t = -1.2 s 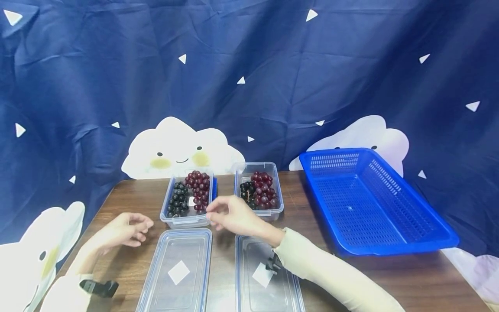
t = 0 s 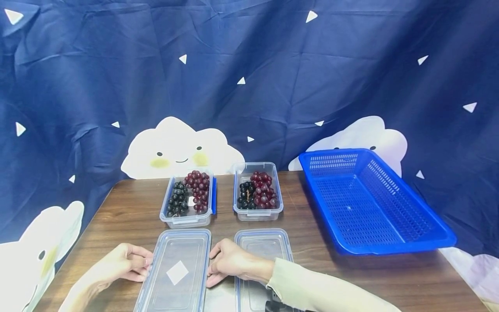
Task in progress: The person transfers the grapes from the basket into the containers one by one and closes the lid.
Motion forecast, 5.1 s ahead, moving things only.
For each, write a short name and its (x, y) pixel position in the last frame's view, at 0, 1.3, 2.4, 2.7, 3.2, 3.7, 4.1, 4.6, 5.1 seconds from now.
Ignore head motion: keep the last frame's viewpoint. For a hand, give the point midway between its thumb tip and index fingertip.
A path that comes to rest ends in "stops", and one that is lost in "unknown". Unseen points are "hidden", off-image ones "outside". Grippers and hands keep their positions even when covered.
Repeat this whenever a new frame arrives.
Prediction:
clear plastic lid with blue rim: (177, 273) (179, 250) (188, 189) (187, 184) (188, 184) (186, 175) (180, 161) (179, 174) (183, 180)
left hand: (158, 263) (159, 240) (171, 185) (172, 180) (174, 180) (169, 173) (161, 164) (162, 172) (168, 177)
right hand: (215, 266) (217, 239) (220, 183) (219, 179) (219, 178) (218, 168) (213, 156) (213, 167) (211, 179)

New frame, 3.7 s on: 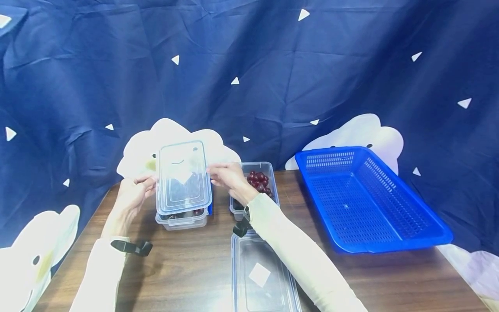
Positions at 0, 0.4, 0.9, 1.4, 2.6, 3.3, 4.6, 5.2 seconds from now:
clear plastic lid with blue rim: (182, 176) (176, 162) (174, 176) (179, 181) (182, 191) stops
left hand: (165, 175) (156, 165) (157, 173) (163, 178) (171, 191) stops
right hand: (213, 169) (208, 157) (208, 167) (207, 180) (208, 192) stops

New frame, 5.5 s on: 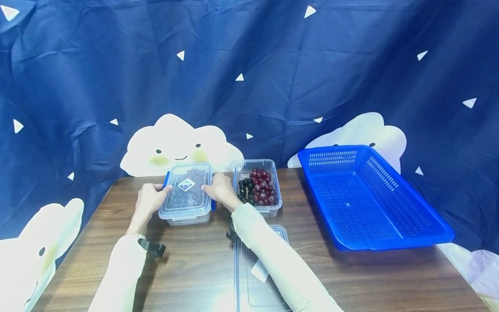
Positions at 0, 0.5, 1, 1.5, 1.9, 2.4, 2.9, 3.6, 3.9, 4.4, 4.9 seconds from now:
right hand: (212, 187) (212, 187) (214, 184) (215, 184) (214, 185) (213, 189) (215, 186) (214, 189) (213, 189) (213, 188) (231, 179)

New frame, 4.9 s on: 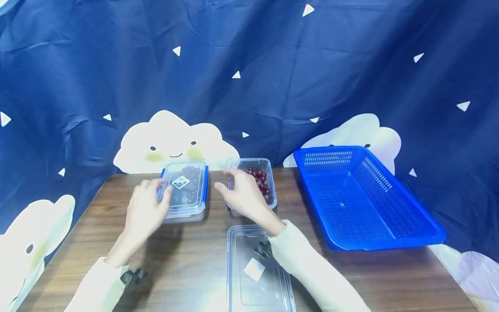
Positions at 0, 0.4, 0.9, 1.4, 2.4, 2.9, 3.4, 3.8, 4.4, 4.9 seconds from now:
clear plastic lid with blue rim: (255, 270) (255, 270) (254, 268) (254, 268) (248, 200) (247, 174) (250, 170) (251, 171) (249, 164) (248, 142)
left hand: (175, 184) (221, 254) (232, 266) (234, 266) (222, 196) (227, 170) (233, 166) (234, 169) (230, 167) (229, 151)
right hand: (226, 178) (271, 240) (290, 263) (290, 261) (285, 195) (279, 170) (279, 169) (279, 169) (277, 163) (283, 141)

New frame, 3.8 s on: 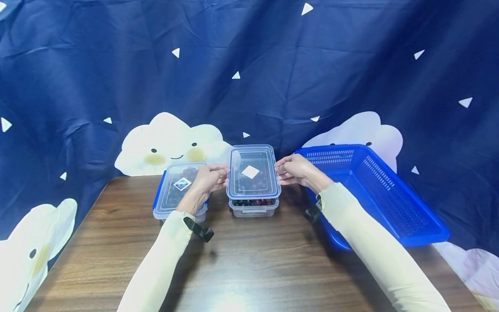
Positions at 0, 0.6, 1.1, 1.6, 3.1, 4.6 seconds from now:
clear plastic lid with blue rim: (252, 172) (250, 165) (248, 142) (252, 158) (252, 177) (253, 181)
left hand: (235, 170) (231, 167) (230, 152) (232, 160) (240, 174) (241, 184)
right hand: (281, 169) (279, 163) (283, 141) (280, 152) (276, 177) (277, 182)

